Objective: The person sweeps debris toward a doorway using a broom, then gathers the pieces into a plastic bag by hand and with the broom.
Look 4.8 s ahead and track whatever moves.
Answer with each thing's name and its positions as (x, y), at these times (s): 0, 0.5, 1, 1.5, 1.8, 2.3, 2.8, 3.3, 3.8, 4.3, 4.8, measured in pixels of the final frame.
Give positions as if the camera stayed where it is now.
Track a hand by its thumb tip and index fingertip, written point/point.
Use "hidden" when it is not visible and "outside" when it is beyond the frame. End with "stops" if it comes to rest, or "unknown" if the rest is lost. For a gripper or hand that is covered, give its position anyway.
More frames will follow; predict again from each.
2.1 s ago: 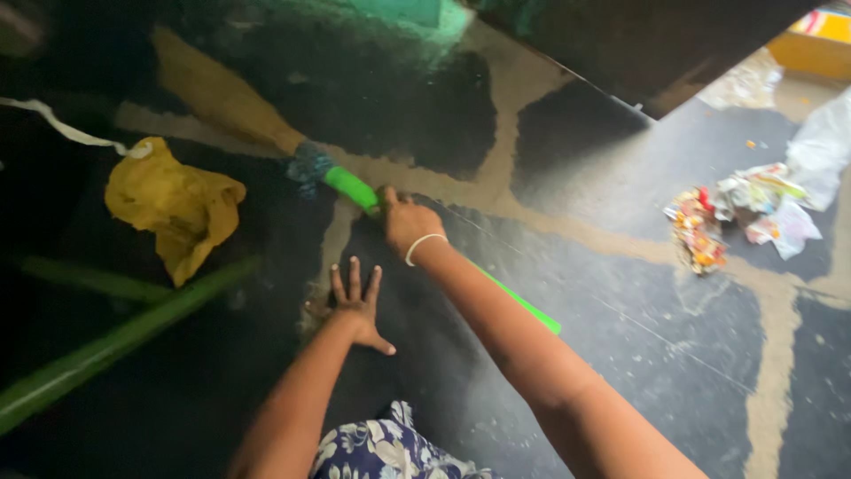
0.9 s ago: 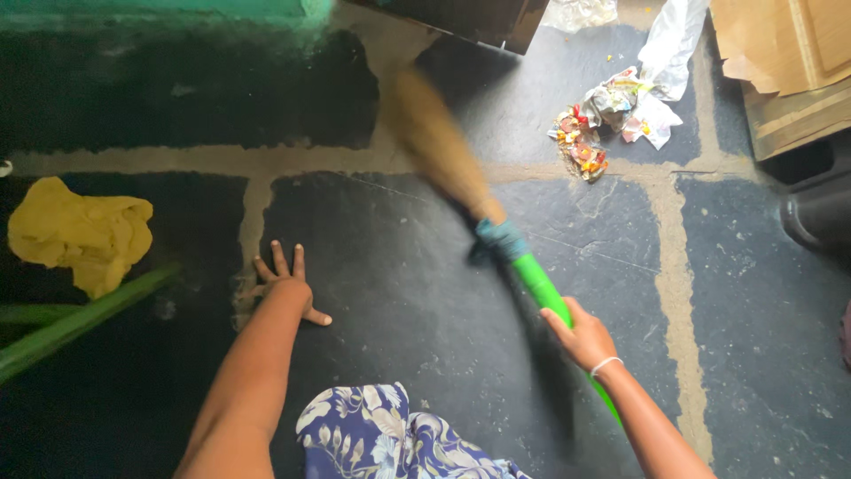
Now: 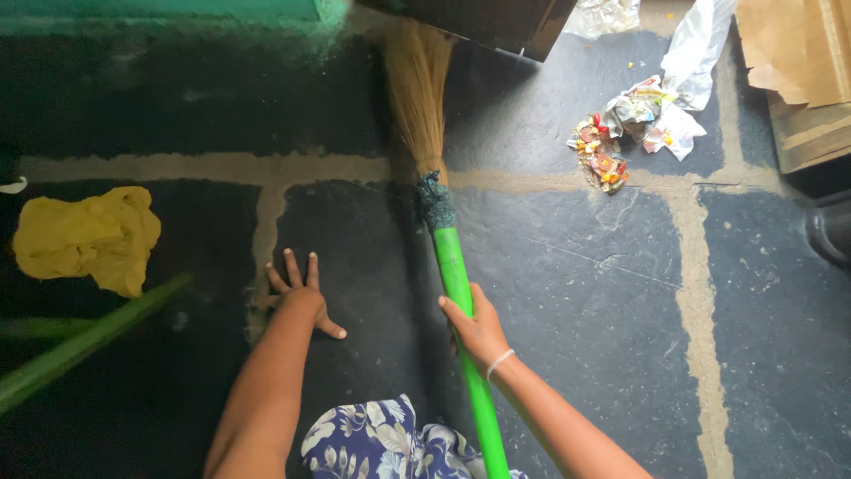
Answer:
grass broom with green handle: (441, 220) (439, 190) (445, 226) (469, 260) (497, 206) (525, 247) (519, 253) (521, 253) (519, 259) (527, 318) (554, 256)
worn wooden door panel with peeling paint: (485, 23) (485, 23) (485, 23) (485, 23) (485, 23) (485, 23) outside outside outside (249, 28) (256, 27)
left hand: (344, 336)/(311, 253) (344, 334)/(308, 249) (341, 329)/(312, 246) (341, 325)/(313, 244) (341, 325)/(310, 245) (434, 151)/(412, 109) unknown
right hand: (441, 299)/(449, 295) (443, 262)/(450, 265) (464, 291)/(475, 284) (499, 327)/(504, 323) (520, 279)/(538, 262) (578, 298)/(599, 285) (573, 305)/(591, 291) (576, 305)/(593, 289) (576, 308)/(590, 292) (587, 366)/(600, 344) (582, 327)/(602, 327)

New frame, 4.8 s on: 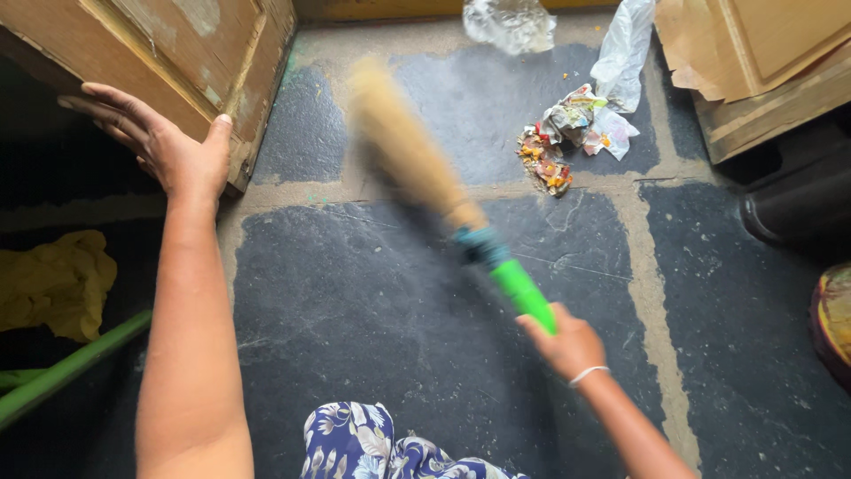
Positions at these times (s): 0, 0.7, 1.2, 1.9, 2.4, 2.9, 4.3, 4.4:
grass broom with green handle: (493, 255) (423, 254) (426, 210) (365, 191) (417, 199) (509, 169) (637, 244) (670, 304)
clear crinkled plastic wrapper: (509, 24) (509, 24) (509, 24) (509, 24) (586, 46) (592, 62) stops
left hand: (221, 130)/(90, 93) (389, 349)/(363, 262) (387, 351)/(361, 261) (384, 346)/(360, 257) (386, 345)/(360, 257) (388, 346)/(360, 257) (391, 348)/(372, 259) (393, 346)/(379, 264)
right hand: (524, 321)/(546, 319) (454, 339)/(468, 326) (428, 292)/(439, 285) (391, 267)/(399, 261) (425, 287)/(437, 275) (486, 255)/(494, 243) (686, 300)/(711, 289) (737, 356)/(768, 340)

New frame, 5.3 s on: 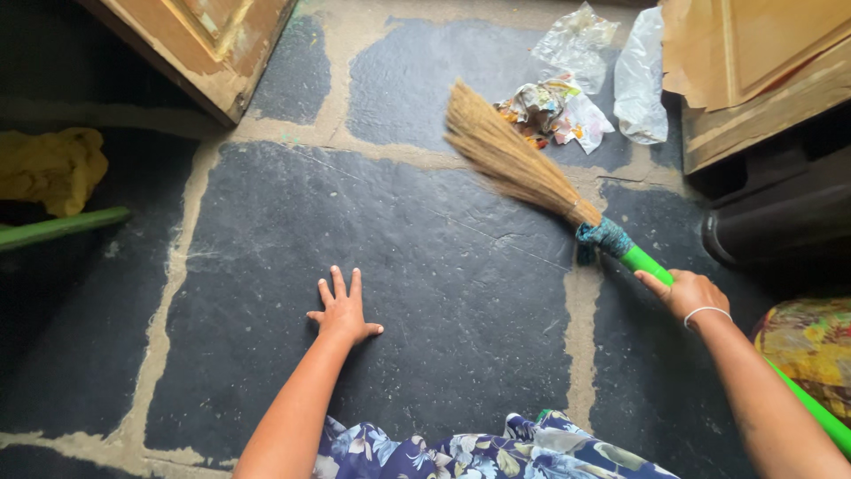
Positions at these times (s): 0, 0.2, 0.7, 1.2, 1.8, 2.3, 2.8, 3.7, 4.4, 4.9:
grass broom with green handle: (614, 242) (616, 214) (560, 223) (584, 200) (500, 233) (429, 264) (468, 197) (370, 148) (439, 134) (393, 170)
clear crinkled plastic wrapper: (574, 47) (592, 39) (609, 12) stops
crumpled printed paper: (562, 112) (580, 105) (615, 87) stops
paper wad with colourful food scraps: (523, 125) (549, 98) (580, 72) stops
left hand: (381, 333)/(354, 269) (378, 333)/(354, 268) (383, 335)/(356, 260) (388, 339)/(359, 261) (391, 338)/(359, 263) (390, 337)/(360, 260) (391, 331)/(360, 255) stops
right hand: (638, 276)/(660, 284) (634, 248)/(658, 262) (578, 269)/(591, 282) (588, 246)/(610, 255) (528, 267)/(546, 265) (468, 290)/(491, 276) (453, 246)/(462, 263) (383, 189)/(391, 202) (426, 177)/(425, 194) (401, 216)/(408, 228)

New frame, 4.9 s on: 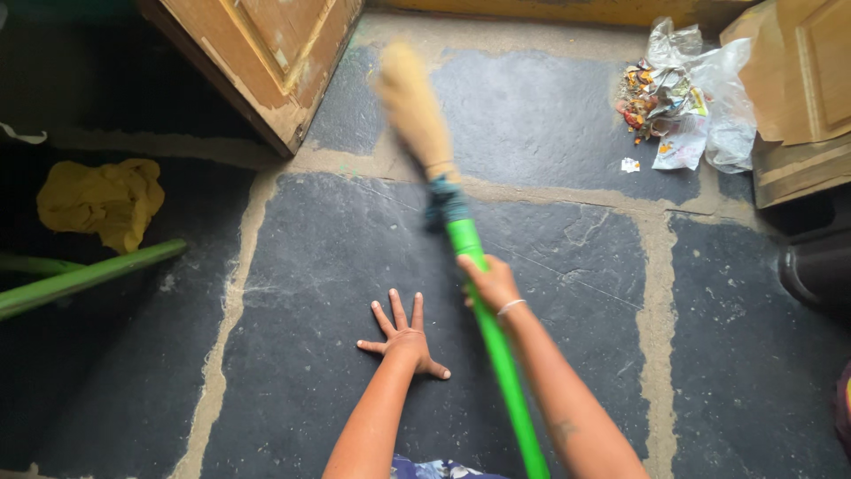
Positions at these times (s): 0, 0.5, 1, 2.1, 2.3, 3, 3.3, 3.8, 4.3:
grass broom with green handle: (453, 210) (450, 237) (550, 195) (489, 227) (585, 200) (670, 183) (590, 328) (617, 327) (503, 360)
left hand: (449, 378)/(415, 294) (451, 378)/(417, 293) (453, 377)/(416, 294) (454, 378)/(420, 294) (454, 377)/(419, 292) (446, 358)/(419, 302) (390, 268)/(359, 241) (388, 247)/(354, 224) (396, 271)/(355, 248)
right hand: (463, 259)/(467, 269) (459, 297)/(470, 293) (525, 248)/(529, 253) (498, 269)/(499, 275) (570, 246)/(565, 257) (662, 252)/(668, 245) (609, 366)/(631, 356) (623, 372)/(646, 369) (532, 387)/(559, 378)

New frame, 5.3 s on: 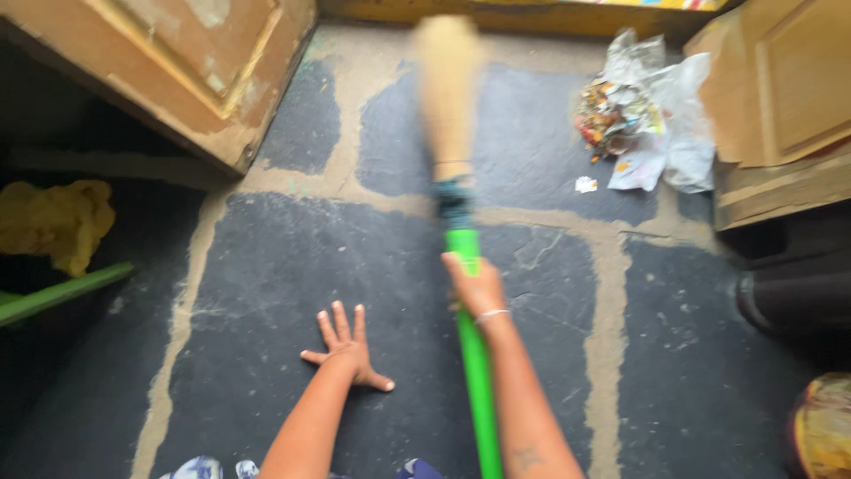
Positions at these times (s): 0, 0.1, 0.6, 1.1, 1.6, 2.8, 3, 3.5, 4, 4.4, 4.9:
grass broom with green handle: (457, 217) (399, 220) (449, 222) (516, 224) (548, 152) (496, 197) (482, 180) (445, 189) (438, 205) (462, 282) (468, 258)
clear crinkled plastic wrapper: (634, 56) (634, 56) (634, 56) (634, 56) (634, 56) (634, 56) (635, 48) (585, 17) (599, 21) stops
white plastic bag: (685, 124) (685, 124) (685, 124) (685, 124) (685, 124) (685, 124) (694, 81) (692, 32) (729, 61) stops
crumpled printed paper: (637, 137) (637, 137) (637, 137) (637, 137) (637, 137) (637, 137) (644, 103) (564, 47) (592, 64) stops
paper wad with colourful food scraps: (600, 120) (600, 120) (600, 120) (600, 120) (600, 120) (600, 120) (606, 104) (584, 65) stops
small white paper scrap: (585, 185) (585, 185) (585, 185) (585, 185) (585, 185) (585, 185) (577, 149) (546, 99) stops
left hand: (392, 389)/(354, 306) (388, 388)/(353, 306) (396, 395)/(358, 310) (349, 322)/(363, 268) (526, 224)/(534, 201) (478, 215)/(461, 187) (468, 200)/(444, 177) (432, 213)/(411, 195) (424, 226)/(404, 207) (442, 291)/(428, 259) (449, 273)/(429, 247)
right hand: (445, 256)/(454, 272) (404, 259)/(417, 273) (437, 262)/(435, 275) (499, 263)/(493, 272) (607, 324)/(634, 293) (618, 414)/(704, 433) stops

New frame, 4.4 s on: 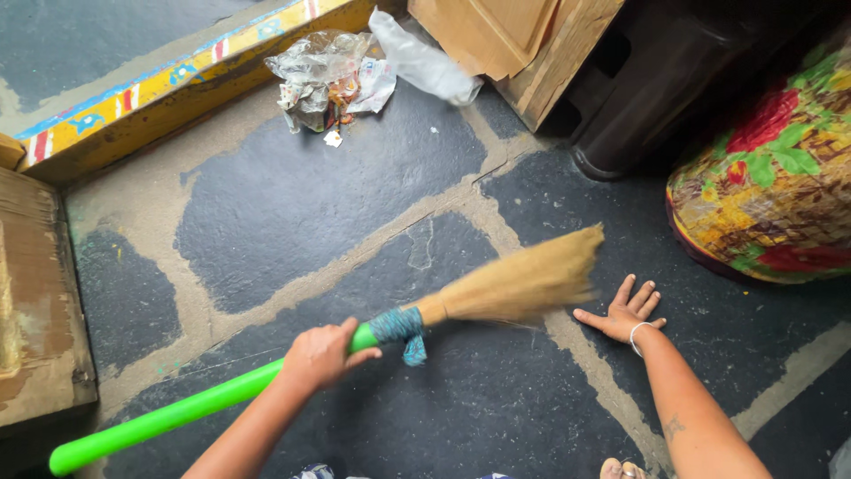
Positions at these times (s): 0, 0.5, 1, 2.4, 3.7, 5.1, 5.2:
grass broom with green handle: (387, 327) (376, 306) (311, 219) (335, 176) (347, 201) (374, 240) (376, 240)
clear crinkled plastic wrapper: (316, 60) (316, 60) (298, 60) (269, 78) (251, 79) (234, 85) (234, 85)
white plastic bag: (425, 61) (425, 61) (408, 29) (374, 18) (303, 29) (290, 52) (290, 52)
crumpled printed paper: (346, 90) (346, 90) (310, 91) (296, 103) (283, 106) (287, 117) (287, 117)
paper wad with colourful food scraps: (340, 98) (340, 98) (319, 102) (308, 117) (292, 118) (287, 132) (287, 132)
left hand: (376, 350)/(346, 333) (369, 331)/(339, 322) (322, 248)/(291, 262) (342, 195)/(316, 214) (348, 220)/(353, 246) (367, 262)/(346, 261) (367, 260)/(343, 254)

